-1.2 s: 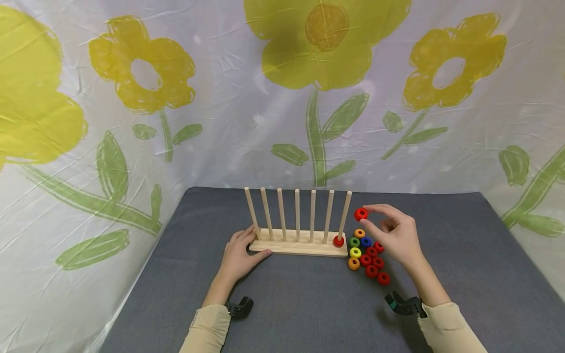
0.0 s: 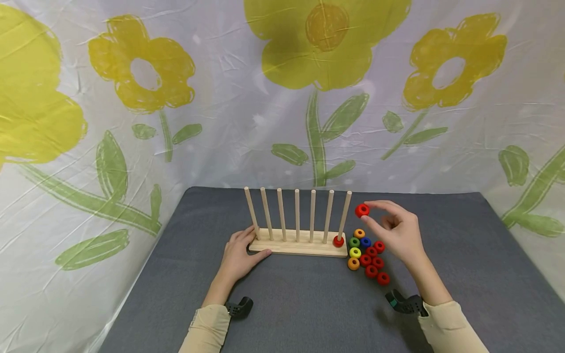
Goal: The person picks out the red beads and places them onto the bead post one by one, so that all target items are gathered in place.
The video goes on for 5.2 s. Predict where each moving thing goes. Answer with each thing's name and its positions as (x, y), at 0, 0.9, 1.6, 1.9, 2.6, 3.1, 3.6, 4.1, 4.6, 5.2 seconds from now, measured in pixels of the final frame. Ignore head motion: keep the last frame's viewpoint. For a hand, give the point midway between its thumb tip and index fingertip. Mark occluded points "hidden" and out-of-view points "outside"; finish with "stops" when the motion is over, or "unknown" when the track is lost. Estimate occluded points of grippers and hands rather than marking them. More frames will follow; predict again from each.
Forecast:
red wooden bead: (362, 210) (364, 205) (365, 199) (364, 197) (362, 193) (359, 191) (356, 189) (353, 189) (350, 191) (349, 195)
right hand: (356, 211) (357, 206) (358, 202) (357, 200) (357, 196) (354, 194) (350, 192) (346, 191) (344, 192) (343, 195)

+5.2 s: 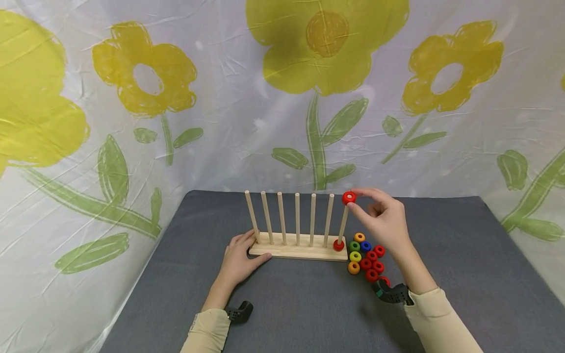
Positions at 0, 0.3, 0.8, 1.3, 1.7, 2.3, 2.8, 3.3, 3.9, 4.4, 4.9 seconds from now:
red wooden bead: (349, 198) (348, 200) (348, 202) (339, 240) stops
right hand: (343, 198) (341, 200) (342, 200) (341, 200) (342, 204) (355, 221) (372, 241) (376, 257) (377, 267) (375, 278) (374, 280)

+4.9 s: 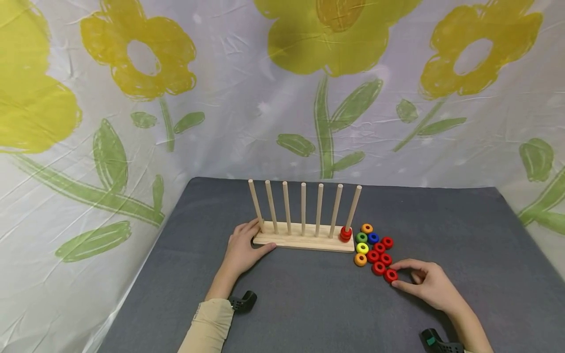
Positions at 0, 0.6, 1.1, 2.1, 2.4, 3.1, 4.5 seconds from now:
red wooden bead: (391, 276) (391, 274) (393, 268) (394, 258) (394, 256) (390, 255) (384, 247)
right hand: (381, 273) (382, 273) (385, 267) (384, 256) (384, 254) (381, 253) (374, 246)

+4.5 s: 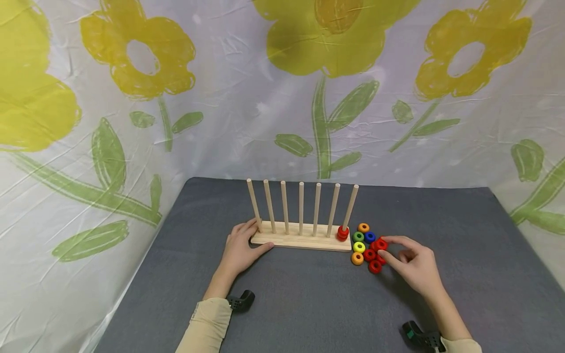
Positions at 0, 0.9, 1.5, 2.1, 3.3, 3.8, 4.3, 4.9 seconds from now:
red wooden bead: (380, 245) (375, 241) (371, 239) (366, 236) (357, 232) (356, 225) (361, 219) (365, 211)
right hand: (371, 245) (366, 240) (362, 238) (357, 236) (348, 233) (347, 226) (352, 219) (357, 213)

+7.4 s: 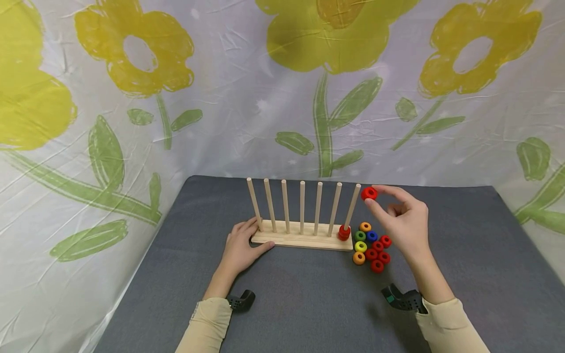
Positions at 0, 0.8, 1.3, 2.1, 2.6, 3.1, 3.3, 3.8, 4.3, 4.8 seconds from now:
red wooden bead: (369, 194) (368, 190) (368, 189) (368, 186) (366, 185) (364, 185) (363, 183) (359, 183) stops
right hand: (359, 194) (359, 192) (359, 190) (358, 187) (357, 187) (356, 185) (354, 185) (351, 184) stops

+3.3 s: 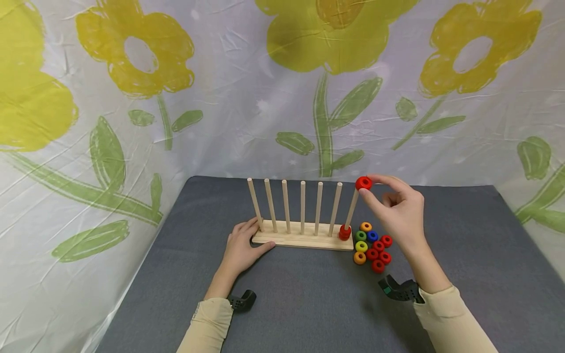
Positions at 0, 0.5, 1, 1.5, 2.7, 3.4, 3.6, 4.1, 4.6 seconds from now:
red wooden bead: (364, 183) (360, 183) (359, 183) (358, 185) (346, 225) stops
right hand: (355, 184) (351, 184) (350, 184) (351, 187) (350, 190) (364, 201) (369, 206) (377, 218) (386, 224)

